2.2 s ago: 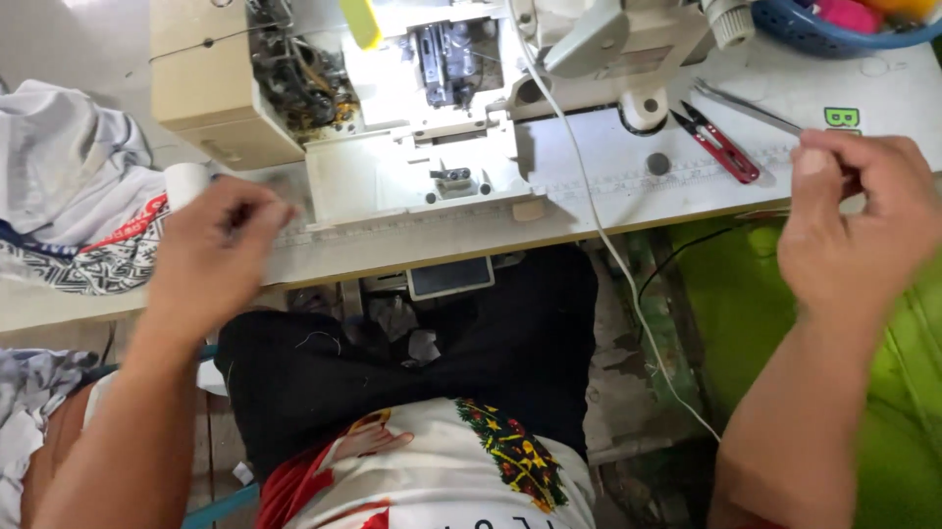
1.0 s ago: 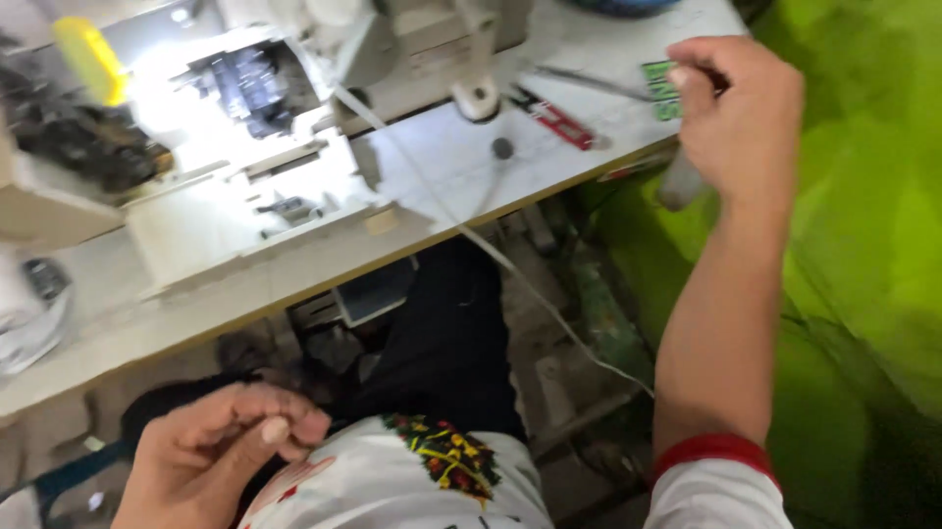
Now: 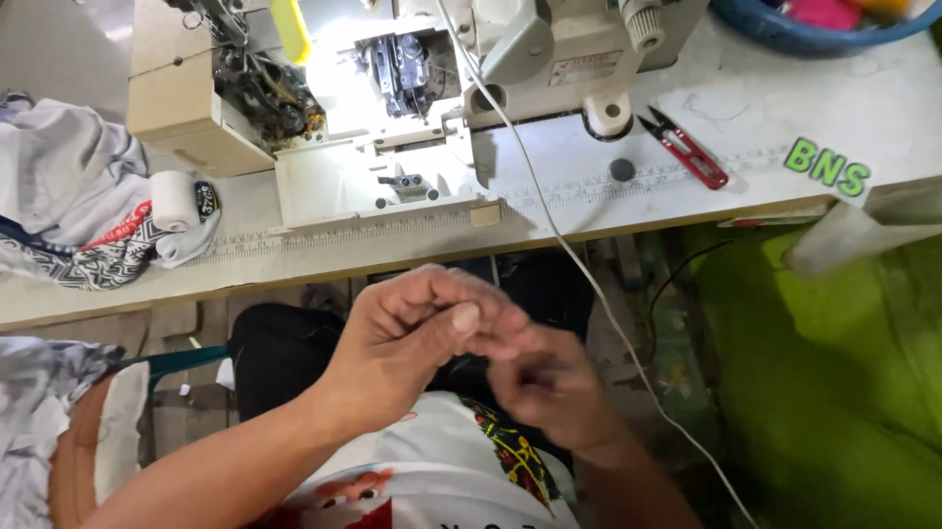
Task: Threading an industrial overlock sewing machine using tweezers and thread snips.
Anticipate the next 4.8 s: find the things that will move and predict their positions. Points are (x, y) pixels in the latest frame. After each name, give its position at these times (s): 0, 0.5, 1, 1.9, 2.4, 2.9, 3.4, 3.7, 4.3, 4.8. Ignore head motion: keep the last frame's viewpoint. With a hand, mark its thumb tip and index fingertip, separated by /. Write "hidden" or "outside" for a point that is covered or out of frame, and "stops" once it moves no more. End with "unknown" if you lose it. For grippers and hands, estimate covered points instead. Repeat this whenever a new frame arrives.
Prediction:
metal tweezers: (542, 376) (530, 353) (600, 340) (524, 275) (525, 249) (500, 283) (485, 266) (460, 284) (445, 268) (445, 260)
thin dark sewing thread: (480, 326) (471, 322) (533, 333) (446, 283) (438, 266) (403, 226) (411, 210) (418, 216) (409, 227) (403, 220)
left hand: (470, 319)/(496, 316) (454, 261)/(475, 261) (532, 359)/(535, 249) (417, 330)/(423, 241) (411, 279)/(424, 282) (384, 237)/(398, 236) (389, 218)/(409, 205) (401, 223)/(422, 208) (406, 228)/(422, 209) (399, 220)/(412, 201)
right hand: (522, 394)/(494, 342) (469, 354)/(465, 360) (542, 330)/(547, 346) (478, 293)/(479, 296) (467, 262)/(466, 277) (508, 291)/(495, 280) (500, 283)/(468, 261) (482, 298)/(452, 295) (458, 282)/(452, 266) (458, 270)/(445, 261)

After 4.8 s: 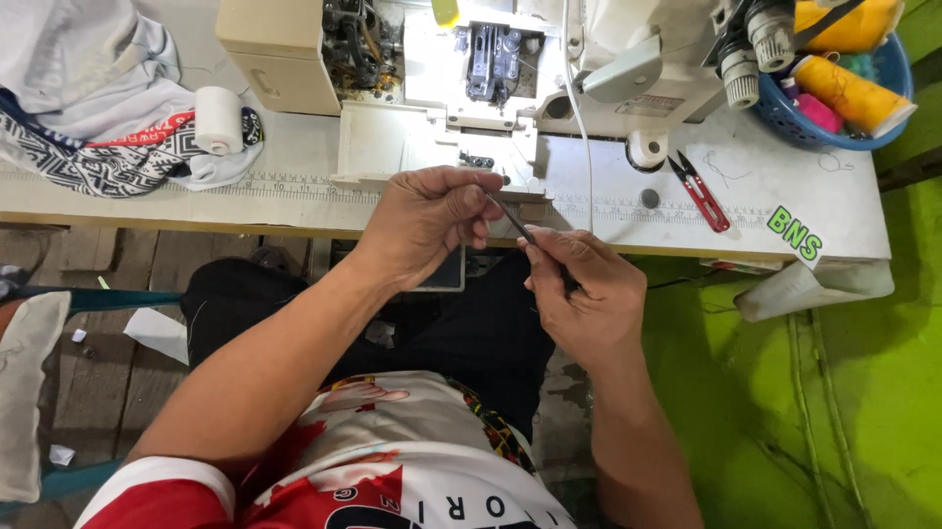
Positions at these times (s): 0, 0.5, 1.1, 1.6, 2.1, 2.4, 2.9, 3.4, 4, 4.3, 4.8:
metal tweezers: (527, 235) (524, 234) (581, 137) (537, 85) (543, 128) (541, 129) (578, 142) (515, 161) (513, 151) (520, 146) (506, 114)
thin dark sewing thread: (490, 193) (484, 188) (545, 97) (515, 55) (501, 148) (500, 140) (485, 152) (525, 62) (526, 51) (522, 54) (460, 116)
left hand: (481, 191)/(493, 178) (484, 195)/(496, 181) (410, 149)/(439, 121) (390, 166)/(397, 162) (481, 69)/(485, 79) (494, 75)/(489, 94) (497, 64)/(488, 85) (530, 44)/(524, 78) (525, 40)/(523, 75) (515, 44)/(512, 74) (422, 116)/(433, 121)
right hand: (535, 247)/(529, 236) (532, 245)/(530, 232) (595, 164)/(590, 156) (554, 108)/(555, 90) (565, 162)/(563, 133) (563, 163)/(561, 137) (580, 175)/(581, 135) (518, 146)/(493, 135) (514, 136)/(498, 133) (521, 132)/(503, 131) (512, 109)/(495, 108)

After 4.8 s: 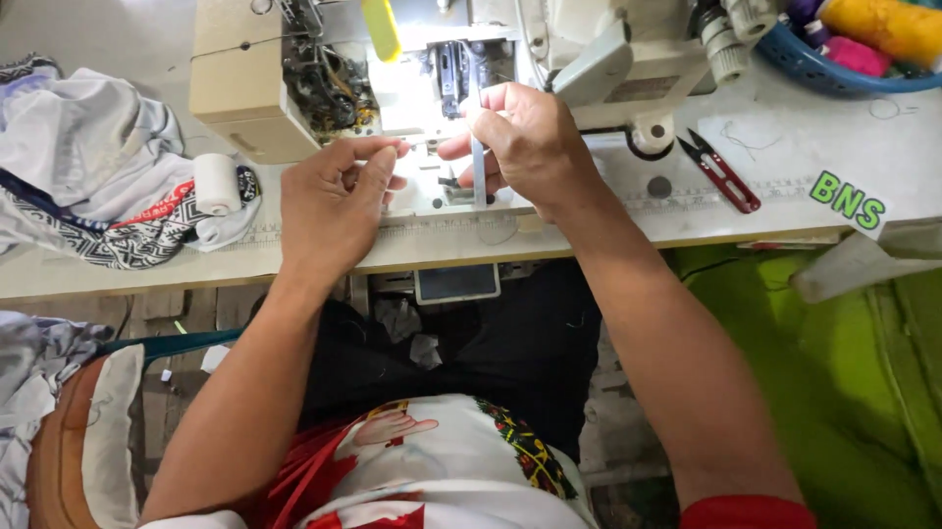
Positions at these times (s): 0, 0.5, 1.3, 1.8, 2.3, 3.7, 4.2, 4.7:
metal tweezers: (477, 132) (479, 136) (485, 111) (490, 105) (492, 104) (485, 127) stops
right hand: (481, 127)/(467, 128) (489, 120)/(472, 128) (490, 118)/(484, 136) (492, 119)/(486, 138) (493, 121)/(489, 139) (494, 111)/(475, 123) (490, 112)/(472, 126) (473, 102)/(469, 116)

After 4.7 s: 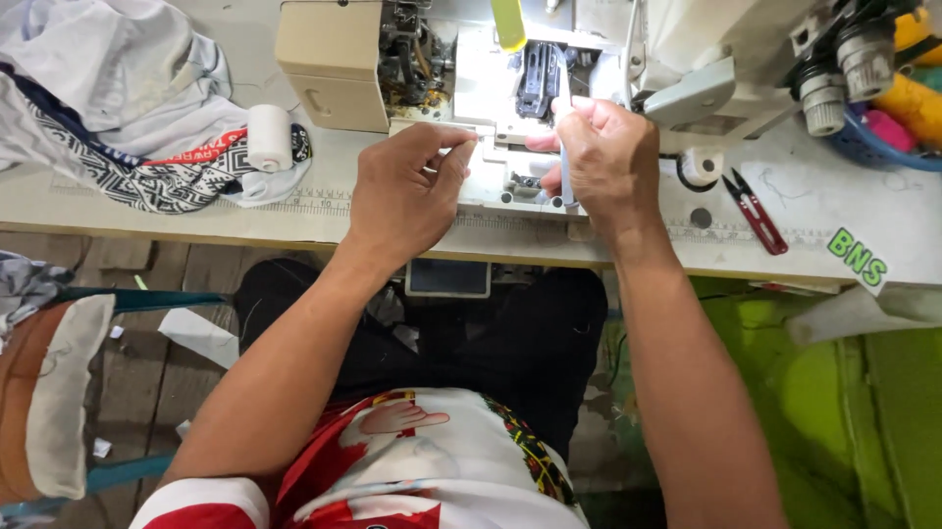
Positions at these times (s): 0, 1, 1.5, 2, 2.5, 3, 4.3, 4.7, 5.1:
metal tweezers: (565, 129) (561, 131) (563, 128) (569, 109) (570, 105) stops
thin dark sewing thread: (497, 137) (495, 138) (492, 136) (491, 134) (381, 157) (375, 161) (369, 159) stops
left hand: (465, 148)/(475, 143) (462, 146)/(471, 134) (459, 148)/(468, 141) (455, 149)/(464, 135) (365, 166)/(377, 159) (359, 167)/(366, 162) stops
right hand: (562, 106)/(547, 119) (560, 126)/(552, 107) (554, 115)/(542, 130) (570, 145)/(572, 114) (580, 128)/(576, 93) stops

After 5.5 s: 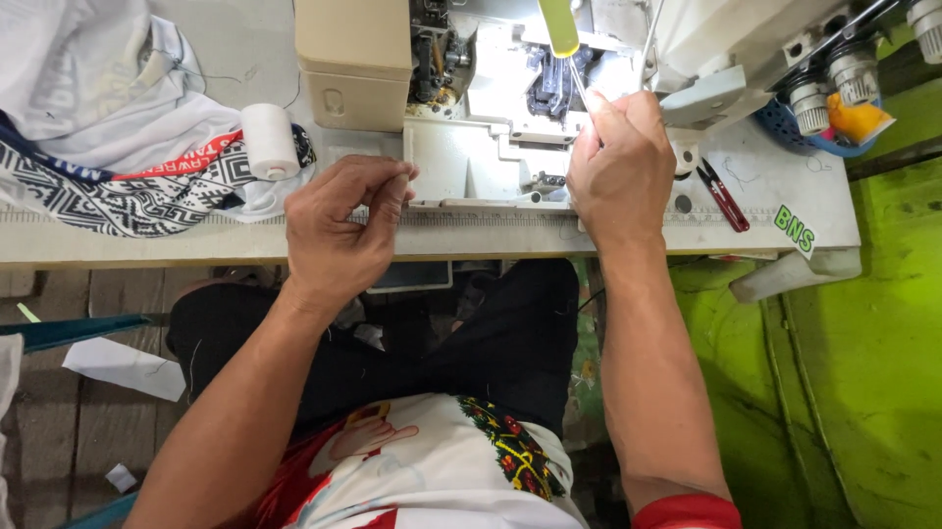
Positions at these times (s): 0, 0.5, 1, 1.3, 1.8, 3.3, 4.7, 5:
metal tweezers: (584, 97) (584, 93) (584, 96) (586, 91) (589, 81) (583, 84) (581, 75) (581, 74)
right hand: (600, 127)/(592, 90) (601, 121)/(592, 86) (603, 125)/(599, 116) (606, 118)/(601, 121) (607, 101)/(624, 123) (609, 125)/(609, 134) (621, 113)/(633, 133) (626, 114)/(636, 136)

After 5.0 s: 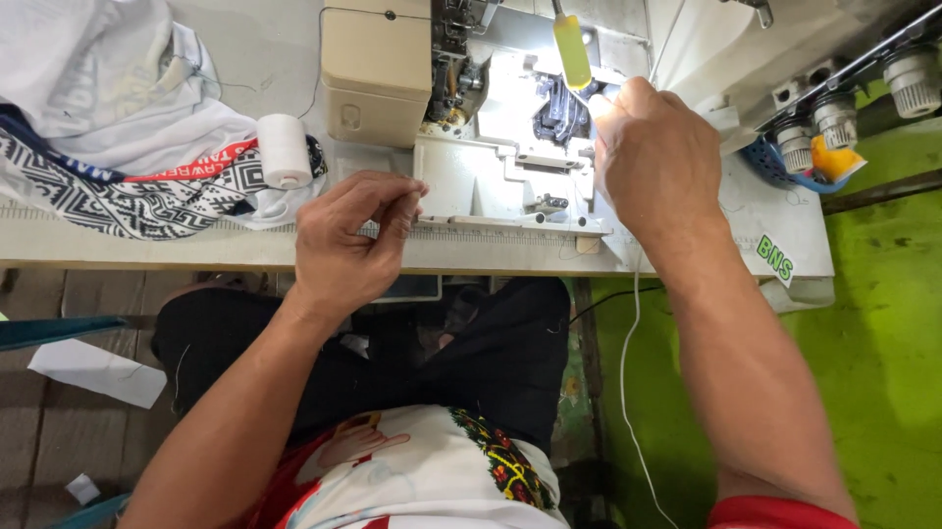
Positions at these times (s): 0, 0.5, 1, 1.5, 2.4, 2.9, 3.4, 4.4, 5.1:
right hand: (627, 143)/(636, 164) (636, 144)/(633, 157) (634, 151)/(633, 163) (630, 148)/(632, 168) (634, 149)/(631, 164) (636, 150)/(633, 164) (639, 155)/(633, 162) (640, 155)/(633, 167) (649, 155)/(632, 164)

